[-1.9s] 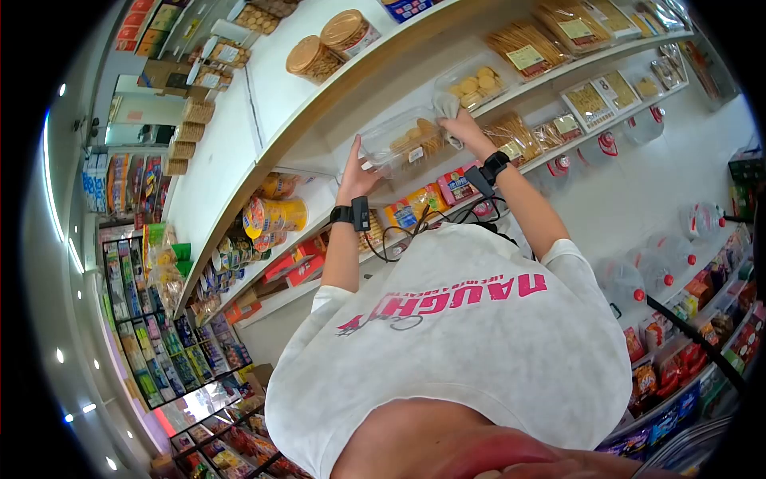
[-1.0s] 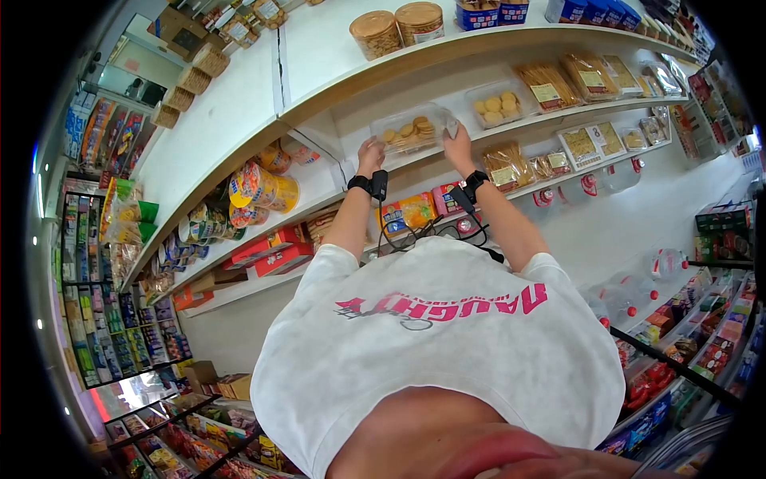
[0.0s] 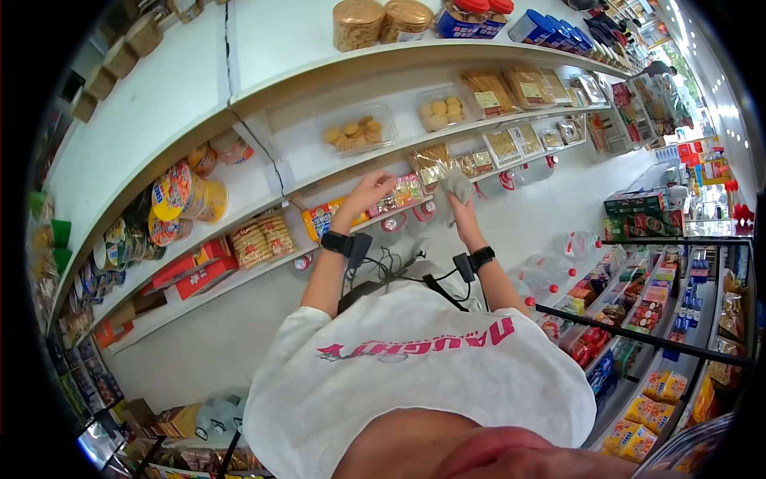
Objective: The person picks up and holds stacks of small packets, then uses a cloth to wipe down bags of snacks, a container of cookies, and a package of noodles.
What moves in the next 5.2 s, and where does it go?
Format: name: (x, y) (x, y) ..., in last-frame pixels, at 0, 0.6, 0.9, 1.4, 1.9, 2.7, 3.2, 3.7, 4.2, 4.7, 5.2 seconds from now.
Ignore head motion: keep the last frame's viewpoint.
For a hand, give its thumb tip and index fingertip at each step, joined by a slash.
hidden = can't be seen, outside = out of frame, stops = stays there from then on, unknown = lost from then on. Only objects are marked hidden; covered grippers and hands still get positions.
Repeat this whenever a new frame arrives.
clear plastic box full of round cookies: (442, 111) (442, 111) (441, 109) (452, 113) (482, 96) (504, 110) (491, 121) (468, 132) (434, 180) (420, 182) (414, 171)
grey wiping cloth: (455, 186) (511, 126) (490, 103) (508, 98) (537, 97) (553, 114) (544, 123) (527, 119) (459, 168) (466, 151) (477, 154)
left hand: (394, 179)/(396, 179) (439, 129)/(434, 128) (437, 120)/(436, 123) (437, 111)/(437, 113) (475, 95)/(472, 99) (514, 96)/(496, 107) (514, 118)/(462, 106) (510, 172)/(464, 112) (457, 202)/(431, 151) (431, 206)/(377, 170) (410, 172)/(385, 165)
right hand: (449, 192)/(452, 181) (511, 127)/(505, 125) (487, 106)/(484, 106) (503, 102)/(497, 102) (543, 101)/(533, 99) (555, 114)/(533, 102) (546, 120)/(525, 108) (526, 123)/(507, 114) (465, 174)/(450, 156) (474, 144)/(462, 143) (491, 153)/(477, 147)

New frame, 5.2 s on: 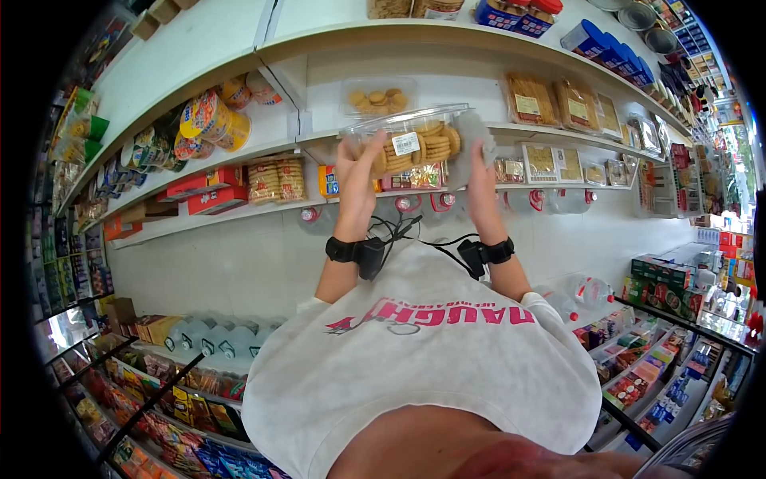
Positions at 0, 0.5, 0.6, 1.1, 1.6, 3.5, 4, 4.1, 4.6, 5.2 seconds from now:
clear plastic box full of round cookies: (407, 144) (515, 156) (523, 161) (558, 184) (576, 213) (554, 179) (544, 178) (544, 183) (530, 184) (545, 233)
grey wiping cloth: (473, 141) (574, 176) (578, 168) (590, 177) hidden (585, 191) (574, 189) (572, 189) (563, 188) (565, 185)
left hand: (381, 136)/(367, 127) (469, 136)/(463, 127) (488, 146)/(470, 125) (560, 202)/(531, 127) (575, 234)/(573, 151) (527, 144)/(531, 135) (535, 165)/(523, 132) (530, 164)/(519, 136) (518, 179)/(516, 178) (544, 220)/(533, 215)
right hand: (484, 141)/(479, 136) (578, 158)/(545, 141) (579, 165)/(552, 146) (590, 188)/(572, 165) (580, 215)/(575, 190) (567, 204)/(567, 180) (586, 187)/(548, 168) (585, 190)/(546, 174) (566, 192)/(547, 179) (583, 185)/(558, 177)

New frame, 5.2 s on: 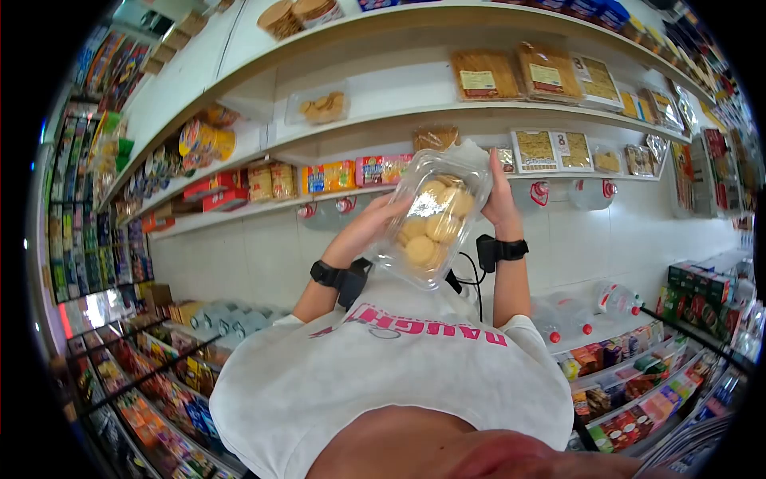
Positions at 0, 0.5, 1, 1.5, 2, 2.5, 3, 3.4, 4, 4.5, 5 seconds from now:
clear plastic box full of round cookies: (433, 217) (408, 174) (400, 157) (400, 135) (401, 85) (399, 88) (395, 87) (395, 87) (395, 84) (396, 88) (386, 89)
grey wiping cloth: (472, 156) (449, 189) (444, 172) (439, 154) (397, 94) (424, 111) (386, 101) (389, 95) (387, 94) (460, 128) (502, 226)
left hand: (409, 199)/(419, 196) (362, 166)/(367, 158) (333, 163)/(330, 162) (340, 132)/(349, 123) (385, 83)/(395, 84) (368, 85)/(372, 89) (375, 112)/(380, 83) (382, 130)/(379, 91) (383, 126)/(372, 92) (376, 119)/(375, 94) (380, 105)/(363, 75)
right hand: (496, 152)/(464, 148) (459, 172)/(435, 168) (419, 166)/(424, 164) (427, 143)/(429, 140) (386, 97)/(394, 90) (427, 96)/(425, 97) (395, 121)/(393, 91) (397, 107)/(393, 80) (396, 104)/(385, 80) (454, 136)/(460, 118) (511, 214)/(507, 211)

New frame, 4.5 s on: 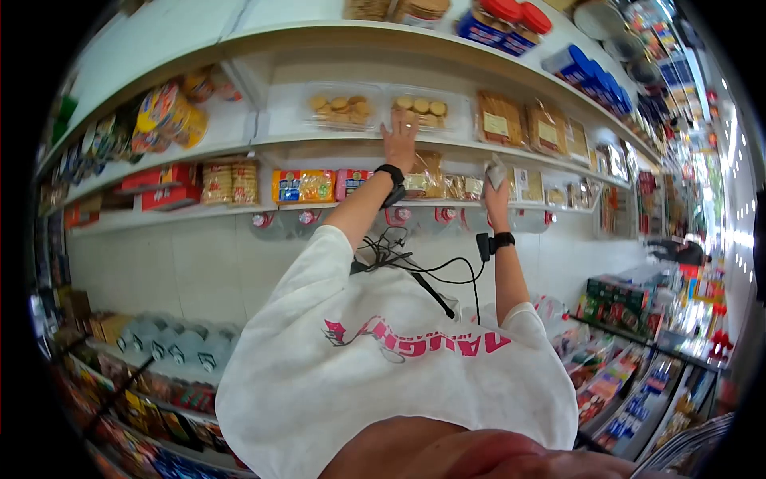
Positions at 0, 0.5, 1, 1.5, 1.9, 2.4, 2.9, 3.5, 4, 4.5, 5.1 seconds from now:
grey wiping cloth: (494, 174) (494, 256) (513, 223) (527, 188) (525, 189) (520, 194) (537, 176) (555, 164) (555, 172) (583, 176) (564, 141)
clear package of noodles with yellow label: (502, 120) (502, 120) (502, 120) (502, 120) (499, 120) (501, 118) (516, 127) (503, 127) (499, 129) (524, 164) (506, 170)
left hand: (409, 142)/(416, 116) (424, 131)/(418, 95) (388, 107)/(365, 97) (490, 138)/(478, 132) (486, 131)/(479, 135) (490, 123)/(485, 127) (512, 115)/(508, 120) (508, 156)/(497, 127) (498, 171)/(482, 124) (505, 199)/(505, 140) (494, 192)/(501, 147)
right hand: (487, 180)/(495, 165) (503, 247)/(497, 243) (519, 214)/(512, 209) (530, 183)/(525, 180) (534, 184)/(527, 180) (531, 191)/(524, 187) (552, 175)/(540, 170) (554, 162)/(546, 153) (547, 170)/(541, 161) (587, 170)/(571, 157) (565, 143)/(552, 133)

